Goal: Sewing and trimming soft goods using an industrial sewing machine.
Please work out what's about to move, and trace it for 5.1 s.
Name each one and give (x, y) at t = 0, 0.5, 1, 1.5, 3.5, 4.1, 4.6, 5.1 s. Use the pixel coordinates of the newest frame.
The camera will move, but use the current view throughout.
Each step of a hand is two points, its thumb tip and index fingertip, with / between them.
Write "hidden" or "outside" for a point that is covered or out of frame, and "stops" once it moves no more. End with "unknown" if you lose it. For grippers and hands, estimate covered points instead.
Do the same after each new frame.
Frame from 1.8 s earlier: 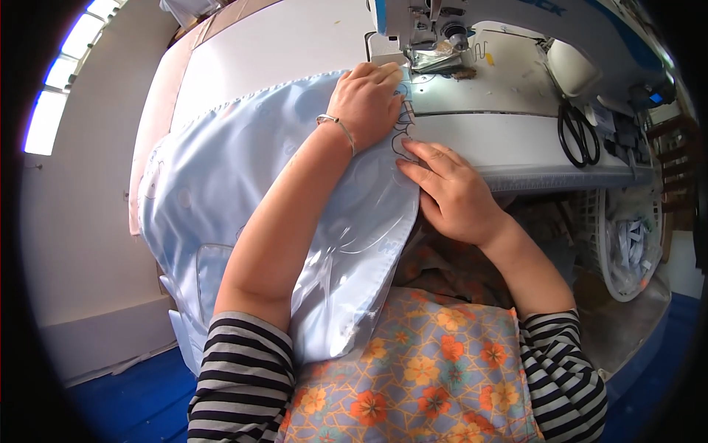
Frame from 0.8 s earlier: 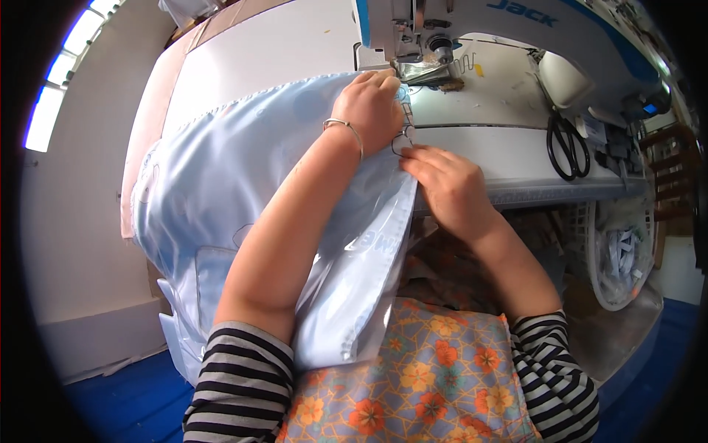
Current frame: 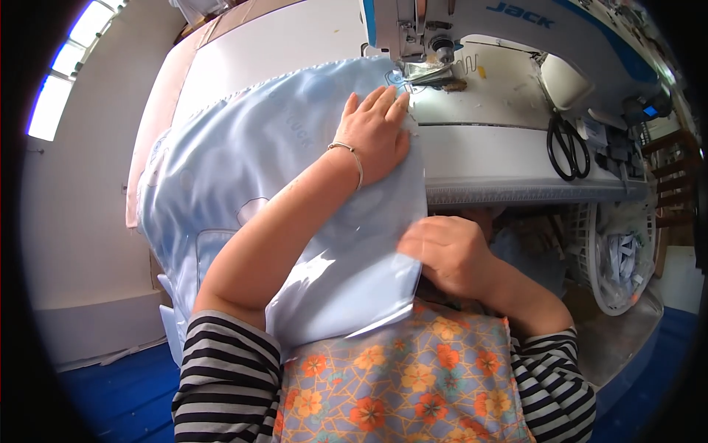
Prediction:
light blue fabric apron with clear plastic overlay: (265, 177) (277, 157) (281, 150) (280, 168) (292, 146) (284, 180) (267, 164) (270, 151)
gray-blue fabric strap: hidden hidden hidden hidden hidden (473, 82) (424, 105) (416, 88)
left hand: (398, 132)/(401, 99) (406, 131)/(405, 103) (403, 130)/(406, 107) (407, 152)/(412, 121) (380, 184)/(396, 142) (356, 108)/(362, 104) (375, 135)/(381, 128) (399, 110)/(403, 94)
right hand: (410, 261)/(401, 249) (422, 201)/(415, 187) (430, 211)/(416, 192) (434, 217)/(412, 201) (610, 219)/(612, 212) (427, 130)/(417, 115) (405, 155)/(396, 128) (365, 140)/(360, 128)

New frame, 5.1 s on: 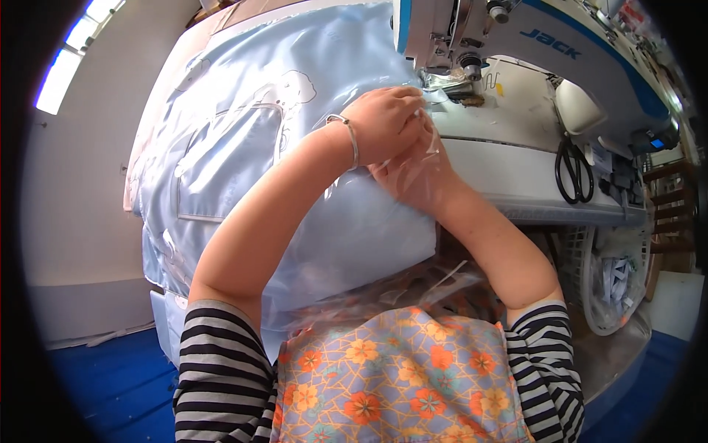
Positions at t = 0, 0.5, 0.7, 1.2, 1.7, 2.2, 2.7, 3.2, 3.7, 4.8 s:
light blue fabric apron with clear plastic overlay: (282, 150) (288, 148) (291, 148) (295, 149) (291, 140) (289, 145) (294, 140) (288, 165) (292, 178) (294, 163)
gray-blue fabric strap: (435, 100) (396, 102) (381, 104) (347, 109) (364, 68) (361, 48) (371, 42) (350, 66) (352, 56) hidden
left hand: (416, 120)/(421, 104) (415, 121)/(421, 106) (406, 122)/(421, 104) (410, 124)/(426, 99) (388, 147)/(391, 116) (342, 101)/(359, 70) (345, 88)/(365, 61) (397, 241)/(407, 180) (399, 225)/(407, 216) (392, 263)/(402, 200)
right hand: (378, 146)/(374, 134) (358, 152)/(353, 135) (392, 180)/(378, 157) (442, 212)/(420, 195) (446, 159)/(432, 142) (408, 148)/(400, 130) (346, 220)/(338, 218) (380, 279)/(370, 269) (377, 289)/(370, 274) (388, 248)/(373, 235)

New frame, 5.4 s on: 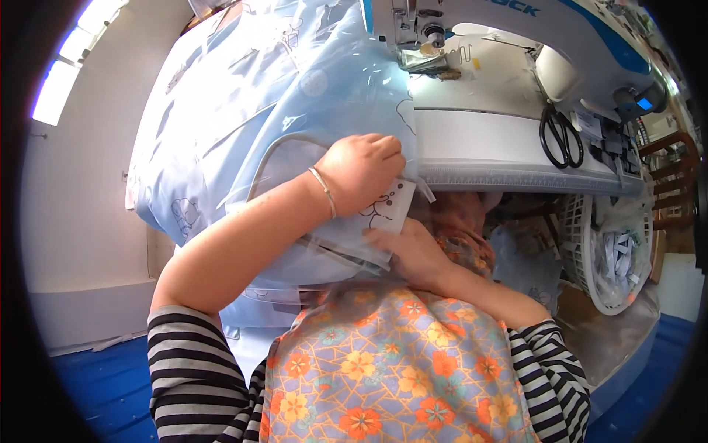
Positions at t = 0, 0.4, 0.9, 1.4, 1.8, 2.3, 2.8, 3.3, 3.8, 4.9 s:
light blue fabric apron with clear plastic overlay: (282, 138) (282, 125) (281, 116) (293, 161) (295, 163) (295, 151) (292, 163) (290, 189) (296, 176) (284, 171)
left hand: (380, 178)/(392, 168) (392, 134)/(402, 122) (389, 140)/(405, 102) (371, 130)/(403, 94) (392, 119)/(403, 87) (378, 106)/(399, 81) (369, 116)/(393, 92) (412, 122)/(399, 102) (400, 117)/(402, 91) (381, 118)/(403, 90)
right hand: (370, 236)/(360, 227) (386, 186)/(370, 178) (362, 239)/(356, 238) (379, 202)/(367, 214) (374, 197)/(357, 196) (398, 183)/(381, 177) (406, 180)/(389, 173) (415, 178)/(399, 168) (412, 182)/(397, 172) (417, 157)/(402, 142)

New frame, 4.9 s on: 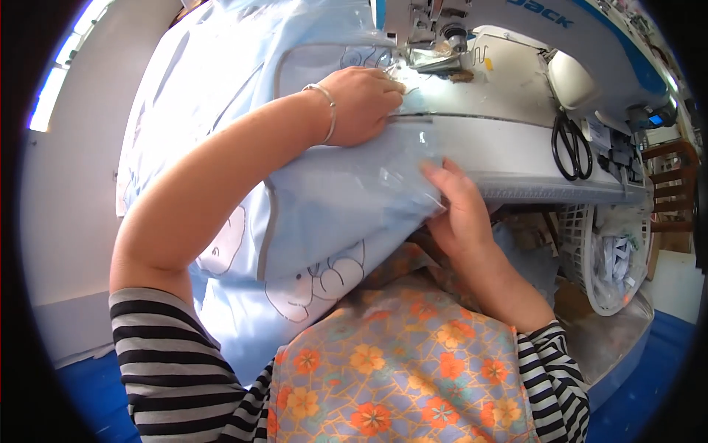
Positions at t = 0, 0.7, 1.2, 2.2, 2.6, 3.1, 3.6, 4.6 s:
light blue fabric apron with clear plastic overlay: (282, 183) (210, 211) (270, 171) (266, 145) (272, 132) (275, 138) (277, 125) (272, 143)
black scissors: (570, 141) (570, 141) (570, 141) (570, 141) (570, 141) (570, 141) (570, 141) (461, 155)
left hand: (388, 122)/(413, 92) (325, 214)/(295, 154) (320, 35)/(349, 42) (405, 140)/(413, 87) (410, 118)/(413, 85) (389, 132)/(392, 120) (407, 115)/(410, 95) (400, 91)/(398, 87)
right hand: (428, 169)/(411, 150) (382, 87)/(366, 86) (324, 166)/(312, 123) (441, 198)/(439, 152) (412, 228)/(393, 207) (415, 215)/(404, 196) (422, 188)/(416, 164) (446, 121)/(444, 154)

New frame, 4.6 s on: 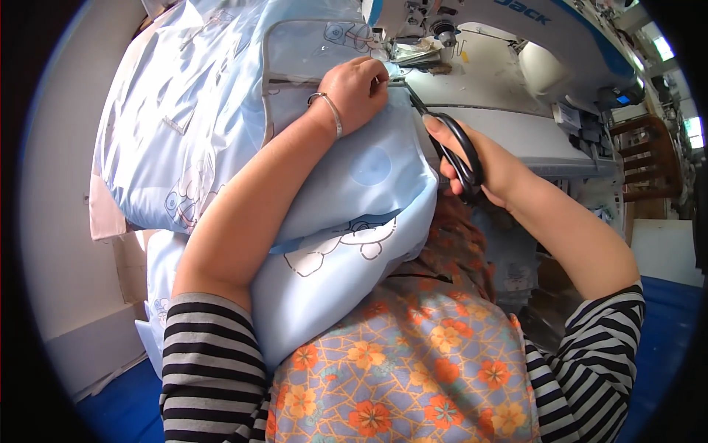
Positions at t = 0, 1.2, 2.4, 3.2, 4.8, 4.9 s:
light blue fabric apron with clear plastic overlay: (254, 144) (247, 156) (247, 153) (251, 148) (285, 118) (313, 110)
black scissors: (451, 142) (423, 136) (426, 131) (424, 134) (530, 111) (530, 111)
left hand: (382, 85)/(380, 81) (382, 81)/(379, 75) (378, 75)/(373, 70) (375, 77)/(372, 71) (347, 108)/(365, 89) (376, 105)/(395, 89)
right hand: (436, 110)/(432, 142) (394, 101)/(401, 133) (396, 90)/(402, 122) (391, 114)/(404, 135) (595, 220)/(595, 224) (604, 213)/(603, 213)

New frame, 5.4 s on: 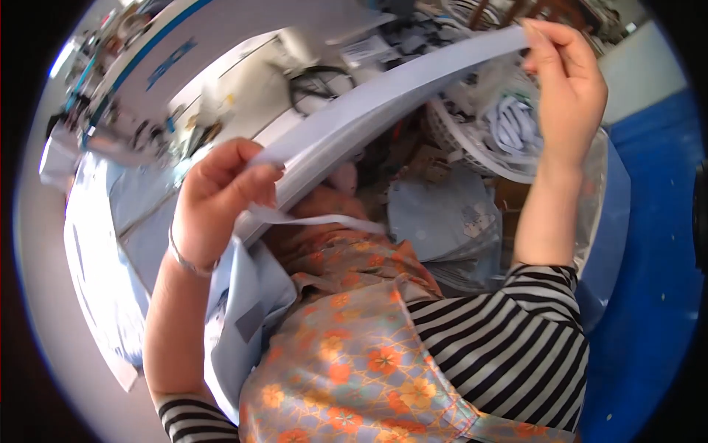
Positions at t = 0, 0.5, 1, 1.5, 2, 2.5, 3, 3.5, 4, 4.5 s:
light blue fabric apron with clear plastic overlay: (138, 255) (138, 255) (138, 255) (138, 255) (138, 255) (138, 255) (159, 303) (156, 283) (154, 279) (162, 279)
pale lavender fabric strap: (382, 91) (189, 181) (146, 202) (171, 235) (187, 247) (189, 294) (263, 276) hidden hidden hidden
left hand: (274, 162)/(279, 158) (166, 186)/(185, 174) (133, 216)/(149, 205) (163, 226)/(174, 226) (174, 242)/(177, 244) (143, 259)/(143, 248) (252, 283)/(256, 280) (182, 192)/(184, 186) (189, 183)/(191, 179) (188, 175)/(190, 174)
right hand: (522, 37)/(520, 27) (196, 188)/(208, 191) (155, 180)/(157, 184) (168, 231)/(167, 219) (179, 224)/(181, 222) (180, 215)/(170, 210) (209, 211)/(200, 205) (255, 255)/(237, 232) (246, 230)/(235, 231) (216, 189)/(197, 184)

